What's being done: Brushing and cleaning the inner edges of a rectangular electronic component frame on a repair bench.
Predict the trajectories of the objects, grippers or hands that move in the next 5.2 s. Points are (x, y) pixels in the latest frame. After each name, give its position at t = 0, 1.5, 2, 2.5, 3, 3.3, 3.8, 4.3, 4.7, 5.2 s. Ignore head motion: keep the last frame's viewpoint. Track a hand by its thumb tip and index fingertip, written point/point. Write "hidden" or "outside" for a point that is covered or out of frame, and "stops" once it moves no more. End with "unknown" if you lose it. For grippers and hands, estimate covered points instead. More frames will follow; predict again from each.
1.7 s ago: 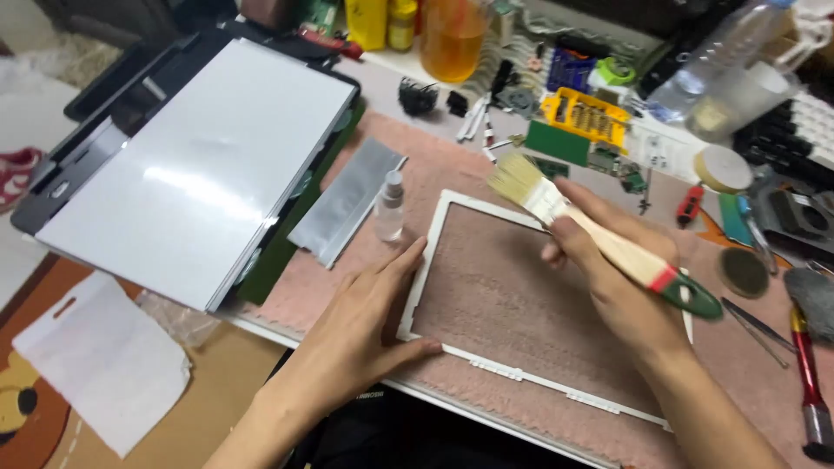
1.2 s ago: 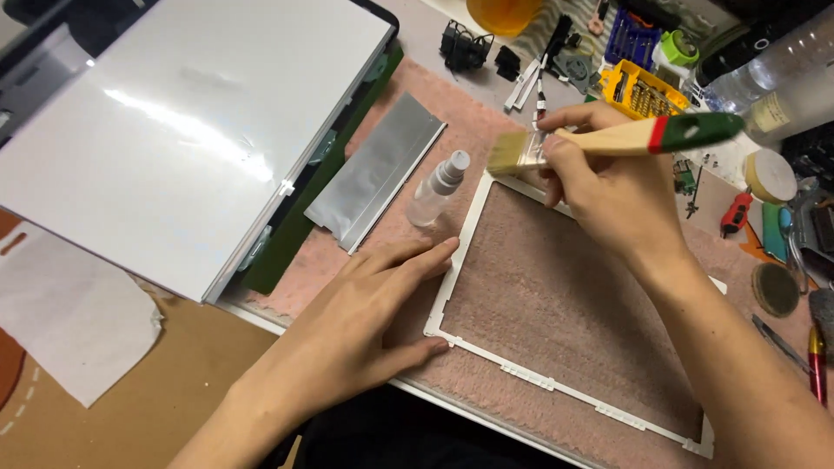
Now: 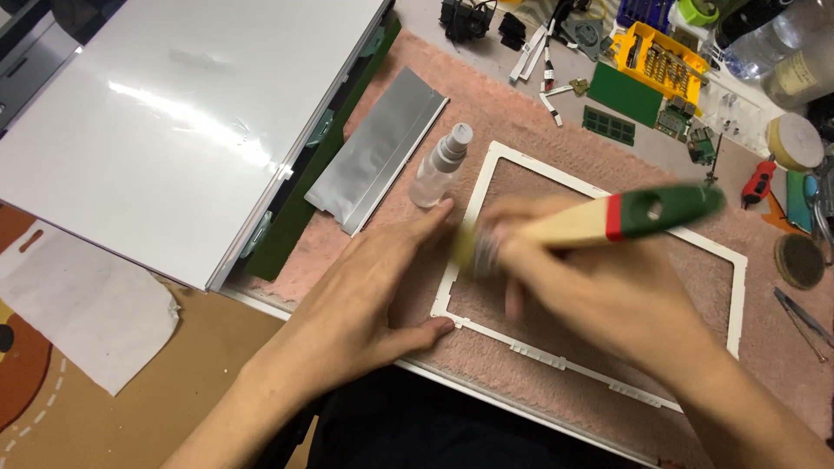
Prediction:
flat wooden paintbrush with green handle tip: (586, 224) (705, 415) (667, 414) outside outside outside outside outside outside outside
left hand: (452, 333)/(449, 206) (471, 311)/(472, 255) (472, 307)/(479, 258) (517, 346)/(528, 342) (517, 345)/(521, 341) (510, 344)/(512, 340) (494, 340)/(502, 334) (473, 331)/(476, 326) (644, 438)/(648, 404) (699, 423)/(691, 416)
right hand: (501, 240)/(482, 215) (610, 381)/(574, 353) (592, 390)/(563, 365) (636, 435)/(638, 395) outside/(615, 456) outside/(700, 452) outside outside (825, 424)/(800, 401) (801, 222)/(791, 215)

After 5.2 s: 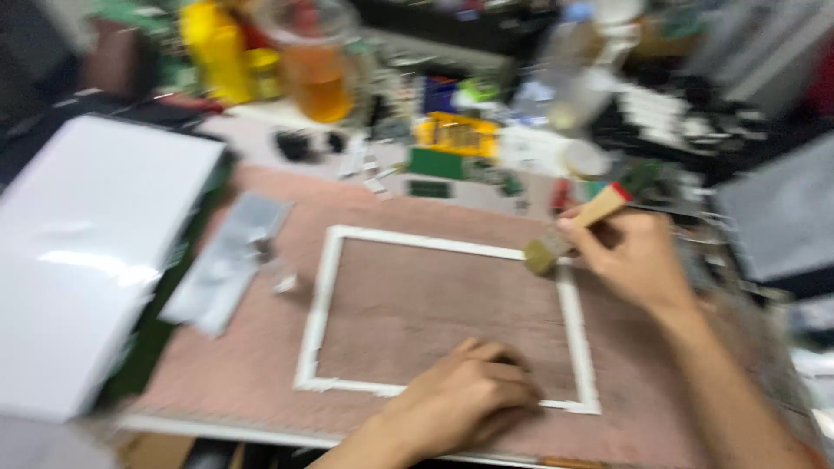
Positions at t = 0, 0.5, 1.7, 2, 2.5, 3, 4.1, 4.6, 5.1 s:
flat wooden paintbrush with green handle tip: (586, 219) (376, 172) (660, 327) (658, 299) (656, 321) stops
small clear spray bottle: (272, 264) (272, 264) (272, 264) (272, 264) (267, 274) (445, 276) (460, 228) (605, 237) (638, 317)
left hand: (536, 413)/(537, 410) (527, 431)/(542, 414) (535, 385)/(553, 387) (431, 298)/(420, 304) (276, 262)/(257, 259) (257, 222)/(266, 209) (291, 235)/(303, 230) (299, 241)/(306, 233) (298, 239)/(305, 232)
right hand: (566, 227)/(563, 224) (343, 191)/(337, 179) (651, 310)/(663, 298) (625, 309)/(635, 282) (347, 340)/(351, 254) (487, 229)/(461, 212) (436, 221)/(426, 203) (592, 231)/(585, 210) (618, 315)/(612, 286)

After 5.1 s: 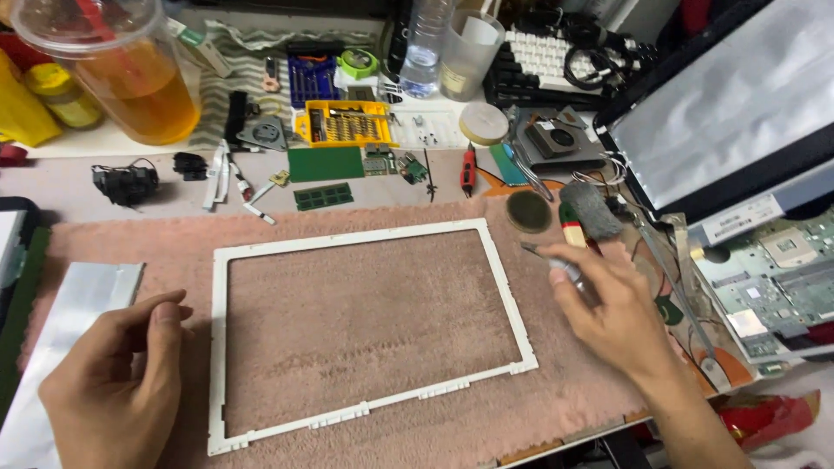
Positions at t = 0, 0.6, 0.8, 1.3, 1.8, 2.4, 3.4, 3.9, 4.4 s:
small clear spray bottle: (571, 276) (593, 377) (572, 384) (466, 414) (314, 455) (272, 301) (135, 251) (141, 257) (141, 257)
left hand: (161, 305)/(171, 293) (152, 309)/(168, 298) (149, 313)/(164, 300) (150, 318)/(166, 305) (40, 337)/(85, 310) outside/(22, 314) (138, 253)/(132, 229) (86, 272)/(68, 240) (256, 313)/(256, 306)
right hand: (553, 283)/(541, 253) (576, 380)/(563, 350) (558, 393)/(535, 360) (441, 426)/(414, 402) (288, 464)/(237, 457) (244, 319)/(219, 301) (435, 285)/(419, 271) (623, 241)/(614, 229) (609, 290)/(615, 268)

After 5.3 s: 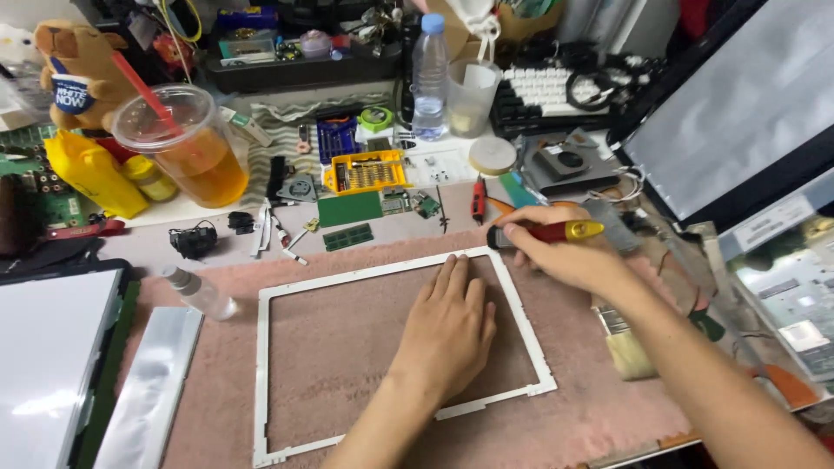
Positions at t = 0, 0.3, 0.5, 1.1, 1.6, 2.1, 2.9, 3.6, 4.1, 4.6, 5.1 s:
red and gold brush with black bristles: (545, 233) (531, 238) (556, 228) (608, 268) (611, 316) (605, 324) (686, 262) (586, 243) (536, 213) (545, 219) (510, 222)
left hand: (493, 309)/(478, 289) (493, 310)/(476, 286) (487, 300)/(477, 288) (513, 294)/(492, 273) (513, 289)/(503, 281) (497, 284)/(504, 287) outside (525, 334)/(512, 327) (483, 301)/(473, 299) (490, 293)/(479, 275) (490, 297)/(473, 277)
right hand: (507, 231)/(493, 231) (489, 240)/(486, 240) (500, 232)/(491, 234) (535, 252)/(522, 250) (533, 276)/(522, 267) (534, 279)/(526, 269) (598, 234)/(588, 230) (530, 256)/(520, 242) (496, 230)/(495, 225) (507, 234)/(500, 225) (481, 235)/(489, 244)

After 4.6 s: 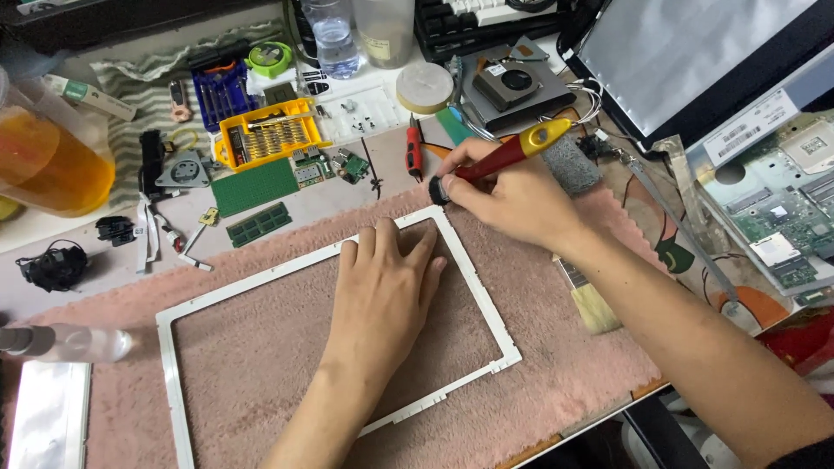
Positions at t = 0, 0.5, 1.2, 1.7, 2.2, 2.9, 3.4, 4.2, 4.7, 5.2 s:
red and gold brush with black bristles: (495, 162) (455, 171) (459, 177) (465, 178) (460, 184) (471, 182) (466, 190) (460, 187) (461, 192) (468, 189)
left hand: (443, 262)/(429, 239) (443, 267)/(422, 244) (446, 272)/(428, 253) (446, 274)/(422, 256) (452, 273)/(425, 251) (453, 273)/(425, 257) (459, 275)/(431, 252) (474, 286)/(430, 252) (480, 297)/(424, 245) (478, 298)/(425, 252)
right hand: (452, 188)/(443, 178) (422, 194)/(435, 202) (427, 204)/(442, 213) (432, 213)/(442, 218) (441, 204)/(446, 218) (447, 209)/(476, 228) (447, 211)/(464, 233) (441, 210)/(463, 235) (442, 211)/(466, 233) (444, 218)/(474, 239)

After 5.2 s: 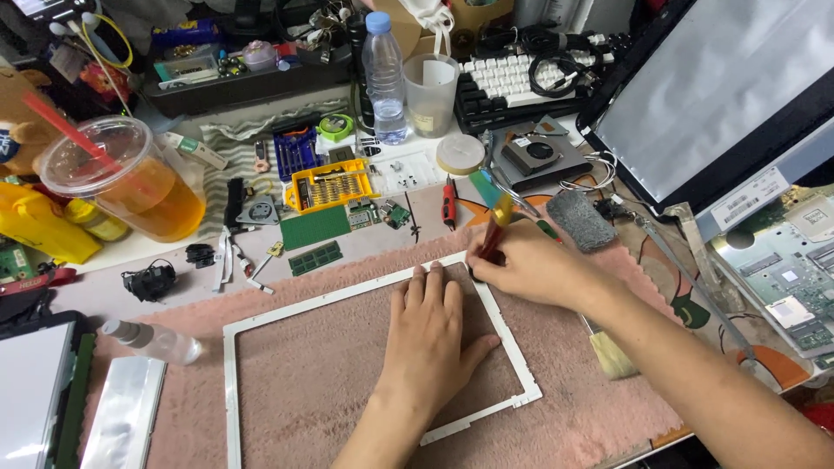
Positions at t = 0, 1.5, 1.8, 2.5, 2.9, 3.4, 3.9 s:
red and gold brush with black bristles: (491, 238) (494, 257) (510, 274) (506, 277) (512, 285) (525, 281) (531, 305)
left hand: (498, 338)/(452, 293) (467, 401)/(449, 407) (456, 419)/(444, 426) (451, 436)/(438, 435) (453, 431)/(444, 432) stops
right hand: (470, 261)/(496, 282) (469, 287)/(472, 296) (482, 300)/(482, 310) (478, 306)/(484, 318) (485, 316)/(485, 319) (496, 322)/(496, 330) (500, 334)/(498, 332)

